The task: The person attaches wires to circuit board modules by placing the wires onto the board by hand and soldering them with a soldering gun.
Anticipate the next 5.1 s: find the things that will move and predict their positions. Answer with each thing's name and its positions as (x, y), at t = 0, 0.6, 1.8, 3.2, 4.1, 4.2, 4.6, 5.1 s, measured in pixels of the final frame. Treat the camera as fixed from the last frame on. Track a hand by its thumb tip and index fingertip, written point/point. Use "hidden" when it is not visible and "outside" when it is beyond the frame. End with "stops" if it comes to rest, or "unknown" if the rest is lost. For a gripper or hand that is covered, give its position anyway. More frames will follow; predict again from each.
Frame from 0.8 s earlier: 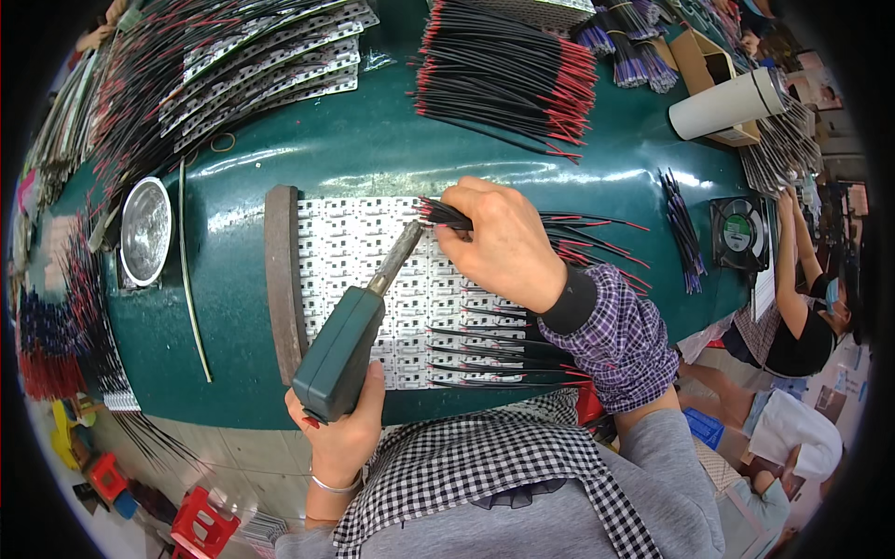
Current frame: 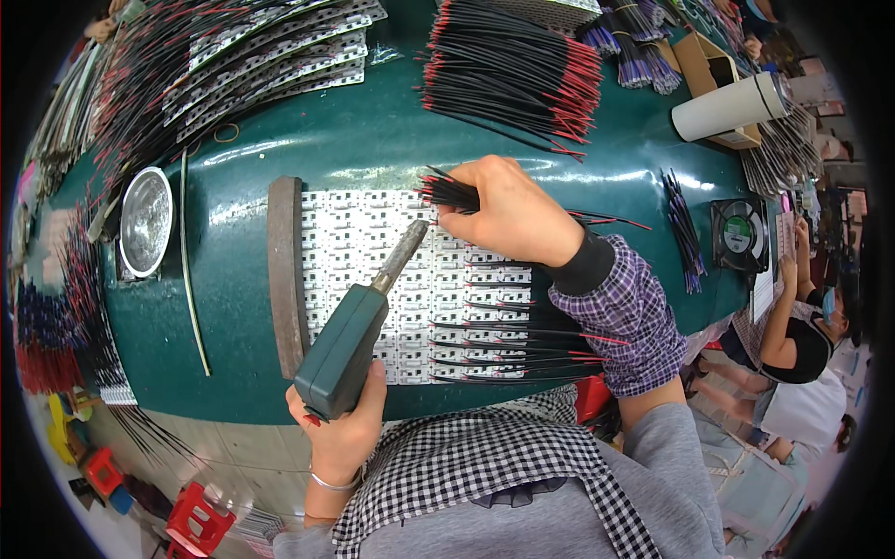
green soldering gun: (351, 330) (329, 339) (350, 341) (351, 346) (353, 343) (336, 347) (321, 358) (323, 356)
small bunch of black wires with red tips: (459, 194) (468, 195) (465, 230) (467, 219) (469, 209) (469, 209) (510, 190) (488, 258)
left hand: (382, 368)/(359, 352) (358, 376)/(334, 352) (377, 377)/(360, 371) (380, 377)/(365, 373) (379, 381)/(363, 374) (363, 383)/(346, 371) (353, 392)/(330, 368) (355, 392)/(330, 368)
right hand: (449, 215)/(455, 207) (464, 208)/(466, 195) (457, 241)/(464, 231) (461, 232)/(465, 225) (457, 226)/(464, 221) (457, 225)/(464, 221) (508, 202)/(501, 183) (476, 265)/(477, 255)

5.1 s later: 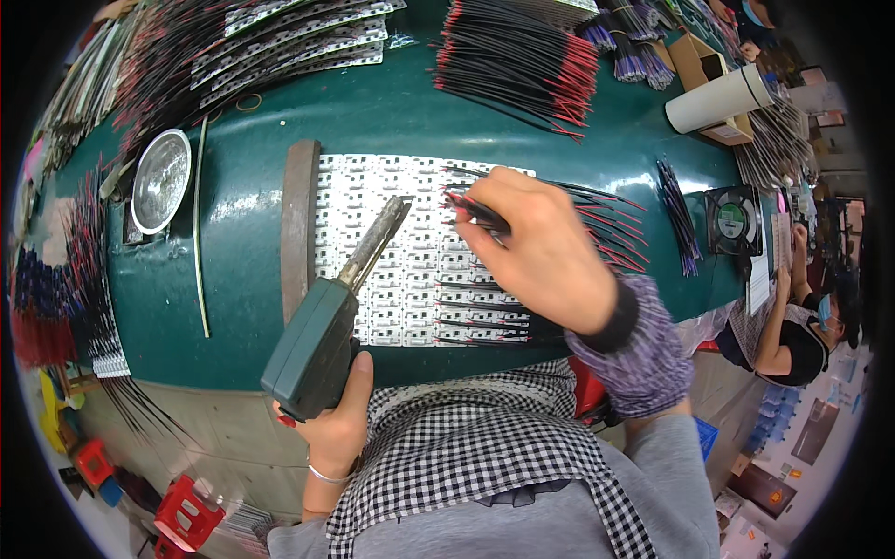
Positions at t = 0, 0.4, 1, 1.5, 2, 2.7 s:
green soldering gun: (322, 321) (342, 326) (349, 323) (358, 321) (348, 327) (358, 321)
small bunch of black wires with red tips: (487, 217) (469, 219) (471, 216) (471, 215) (467, 199) (466, 203)
left hand: (353, 360)/(328, 334) (366, 362)/(342, 334) (376, 359)/(356, 343) (382, 357)/(365, 348) (375, 359)/(360, 354) (382, 355)/(366, 347)
right hand: (475, 223)/(476, 213) (455, 226)/(461, 219) (453, 229)/(461, 221) (454, 228)/(461, 223) (453, 214)/(464, 213) (453, 216)/(464, 218)

